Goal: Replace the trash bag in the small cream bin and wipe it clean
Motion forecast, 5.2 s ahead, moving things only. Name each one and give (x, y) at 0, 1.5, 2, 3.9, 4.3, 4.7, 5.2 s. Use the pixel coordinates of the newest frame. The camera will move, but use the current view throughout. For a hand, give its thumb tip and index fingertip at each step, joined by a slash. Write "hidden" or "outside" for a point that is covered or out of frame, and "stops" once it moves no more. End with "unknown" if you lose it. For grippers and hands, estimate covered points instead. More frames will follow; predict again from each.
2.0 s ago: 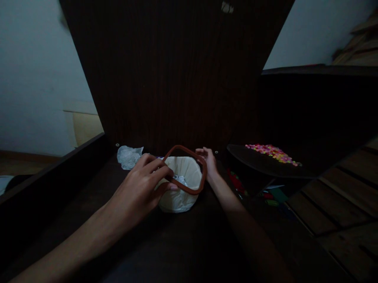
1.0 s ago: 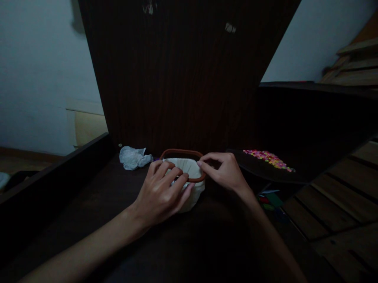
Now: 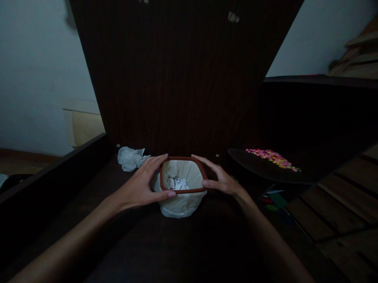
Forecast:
small cream bin lined with a white bag: (181, 191) (185, 187) (185, 186) (192, 190) stops
brown square bin rim ring: (183, 175) (185, 174) (186, 172) (195, 177) stops
left hand: (174, 193)/(169, 156) (163, 160)/(160, 154) (174, 198)/(164, 168) (183, 211)/(182, 171) (186, 211)/(182, 165) (186, 210)/(185, 169) (184, 211)/(182, 171)
right hand: (201, 184)/(192, 156) (221, 179)/(208, 171) (203, 197)/(202, 182) unknown

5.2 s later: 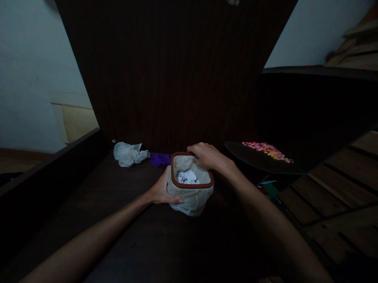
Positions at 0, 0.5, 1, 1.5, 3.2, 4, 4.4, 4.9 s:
small cream bin lined with a white bag: (190, 186) (190, 185) (190, 185) (190, 185) (197, 155) stops
brown square bin rim ring: (192, 170) (191, 170) (192, 169) (192, 170) (199, 145) stops
left hand: (182, 203)/(180, 165) (182, 202)/(180, 166) (183, 203)/(180, 165) (183, 202)/(180, 165) (194, 166)/(190, 148) (196, 162)/(183, 143) (182, 150)/(181, 148) (185, 147)/(185, 146)
right hand: (195, 157)/(187, 155) (200, 167)/(189, 153) (182, 164)/(182, 158) (204, 155)/(195, 143) (203, 143)/(200, 142) (216, 153)/(210, 155) unknown

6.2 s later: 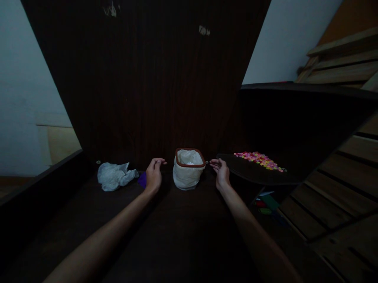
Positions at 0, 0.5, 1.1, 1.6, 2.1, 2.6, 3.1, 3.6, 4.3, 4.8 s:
left hand: (159, 160)/(164, 161) (144, 223)/(152, 214) (149, 224)/(157, 207) (146, 228)/(156, 207) stops
right hand: (219, 156)/(212, 161) (176, 236)/(170, 222) (167, 227)/(162, 208) (167, 229)/(163, 209) stops

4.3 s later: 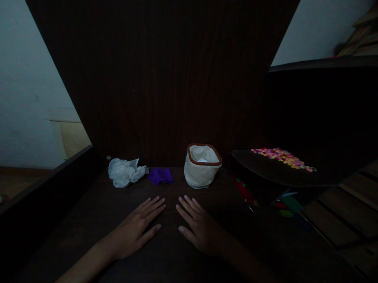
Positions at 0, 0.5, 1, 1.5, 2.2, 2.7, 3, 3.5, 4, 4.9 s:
small cream bin lined with a white bag: (202, 167) (202, 167) (202, 167) (202, 167) (202, 167) (202, 167) (199, 170) (163, 205) (160, 215) (161, 216)
brown square bin rim ring: (204, 155) (204, 155) (204, 155) (204, 155) (204, 155) (204, 155) (201, 157) (163, 190) (160, 200) (161, 207)
left hand: (159, 227)/(168, 206) (158, 228)/(169, 206) (159, 228)/(168, 205) (159, 227)/(169, 206) (160, 227)/(168, 206) (159, 228)/(169, 206) (159, 227)/(165, 198) (165, 229)/(152, 183) (160, 243)/(149, 185) (159, 248)/(148, 189)

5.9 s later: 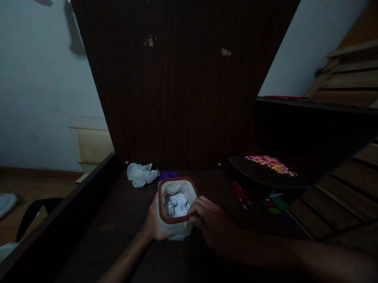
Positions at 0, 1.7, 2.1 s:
brown square bin rim ring: (179, 200) (213, 171) (218, 207)
right hand: (191, 215)/(190, 222) (226, 189)/(222, 190) (227, 224)/(221, 224)

